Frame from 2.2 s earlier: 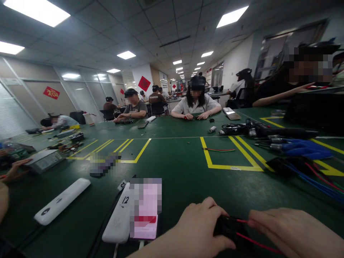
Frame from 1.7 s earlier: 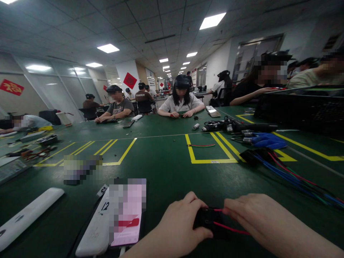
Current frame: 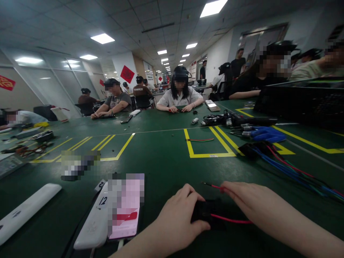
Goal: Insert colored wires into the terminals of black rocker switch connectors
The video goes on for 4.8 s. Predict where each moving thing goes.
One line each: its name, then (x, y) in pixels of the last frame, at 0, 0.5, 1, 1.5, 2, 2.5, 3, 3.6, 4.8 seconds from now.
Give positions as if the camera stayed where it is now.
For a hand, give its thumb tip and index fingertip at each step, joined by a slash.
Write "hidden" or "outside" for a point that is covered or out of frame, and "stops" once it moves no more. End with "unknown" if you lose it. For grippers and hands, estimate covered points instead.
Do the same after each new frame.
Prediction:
red wire: (220, 188) (218, 198) stops
red wire: (230, 220) (217, 214) (219, 214) (218, 214) (219, 215) (219, 216) (219, 215) (218, 208) hidden
left hand: (210, 231)/(207, 205) (204, 225)/(203, 203) (204, 225)/(202, 203) (204, 225)/(200, 205) (205, 225)/(200, 205) (205, 224)/(200, 205) (204, 225)/(199, 205) (205, 226)/(200, 205) (201, 220)/(204, 201)
right hand: (231, 193)/(220, 194) (221, 211)/(223, 218) (230, 219)/(225, 226) (230, 219)/(225, 226) (234, 223)/(227, 231) (236, 226)/(228, 233) (234, 225)/(229, 233) (230, 217)/(224, 224) (212, 221)/(198, 191)

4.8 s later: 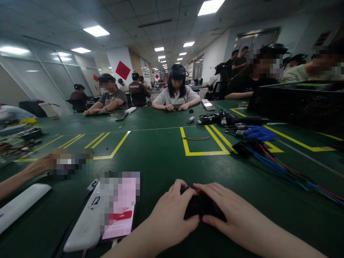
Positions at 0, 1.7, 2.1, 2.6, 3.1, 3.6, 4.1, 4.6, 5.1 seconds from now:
black rocker switch connector (red-wired): (198, 204) (183, 159) stops
black rocker switch connector (blue-wired): (241, 149) (217, 158) (193, 201) stops
blue wire: hidden (235, 154) (253, 189) (216, 196) (214, 195) (215, 196) (216, 196) (216, 196) (216, 193)
blue wire: hidden (235, 158) (209, 203) (216, 206) (218, 206) (221, 207) stops
left hand: (195, 217)/(199, 198) (199, 204)/(187, 172) (198, 213)/(192, 196) (196, 213)/(194, 198) (198, 220)/(194, 199) stops
right hand: (206, 217)/(193, 189) (234, 160)/(225, 154) (212, 204)/(199, 196) (218, 200)/(214, 202) (217, 193)/(214, 201) (217, 195)/(222, 207) (219, 196)/(222, 207) (221, 195)/(221, 204) (221, 195)/(218, 201)

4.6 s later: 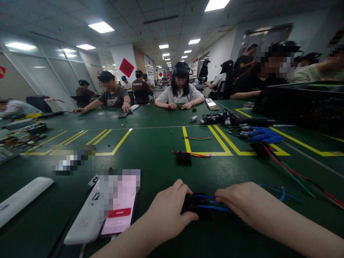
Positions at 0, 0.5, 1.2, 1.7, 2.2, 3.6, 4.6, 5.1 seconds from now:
blue wire: (221, 209) (222, 208) (221, 210) (224, 211) (223, 213) (227, 213) stops
right hand: (222, 197)/(221, 206) (222, 196)/(218, 202) (220, 200)/(224, 212) (221, 198)/(222, 209) (222, 201)/(223, 211) (223, 196)/(221, 203) (225, 200)/(226, 210) (227, 201)/(227, 211)

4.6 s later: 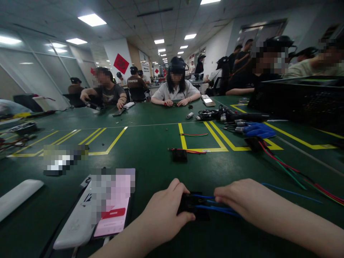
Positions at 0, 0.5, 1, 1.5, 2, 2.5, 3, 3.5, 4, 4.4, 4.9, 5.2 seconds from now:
blue wire: (216, 198) (216, 198) (216, 196) (215, 191) (215, 191) (215, 190) (216, 197) (216, 191) (215, 193) (217, 196) (218, 198) (215, 194)
right hand: (221, 196)/(222, 206) (222, 197)/(222, 206) (220, 195)/(220, 203) (219, 193)/(217, 199) (219, 191)/(216, 198) (221, 191)/(218, 198) (220, 194)/(223, 205) (222, 192)/(219, 199) (223, 193)/(217, 199) (221, 193)/(223, 204) (225, 197)/(225, 206) (222, 191)/(218, 200)

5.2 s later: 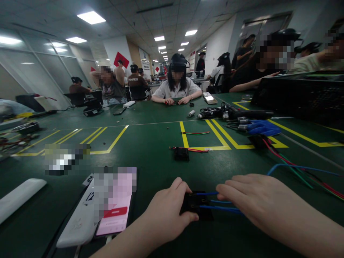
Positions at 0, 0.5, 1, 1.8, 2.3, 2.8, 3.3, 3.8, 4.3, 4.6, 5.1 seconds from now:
blue wire: (219, 193) (221, 190) (221, 196) (219, 190) (220, 191) (220, 192) (221, 169) (207, 176) (221, 177) stops
blue wire: (227, 209) (227, 210) (226, 210) (228, 209) (227, 208) (229, 210) (230, 209) (227, 210) (219, 208) (218, 203) (221, 216)

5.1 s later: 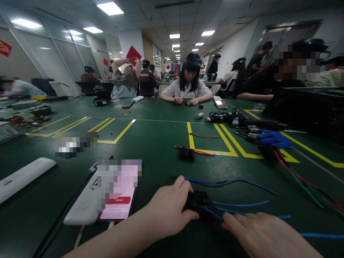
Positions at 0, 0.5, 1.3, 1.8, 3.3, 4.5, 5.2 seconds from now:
blue wire: (222, 220) (224, 218) (226, 214) (225, 220) (216, 171) (227, 179) (227, 179)
right hand: (236, 225)/(225, 230) (246, 222)/(223, 222) (251, 226)/(226, 222) (245, 226)/(227, 228) (223, 174)/(211, 170) (226, 212)/(221, 219) (246, 222)/(226, 221)

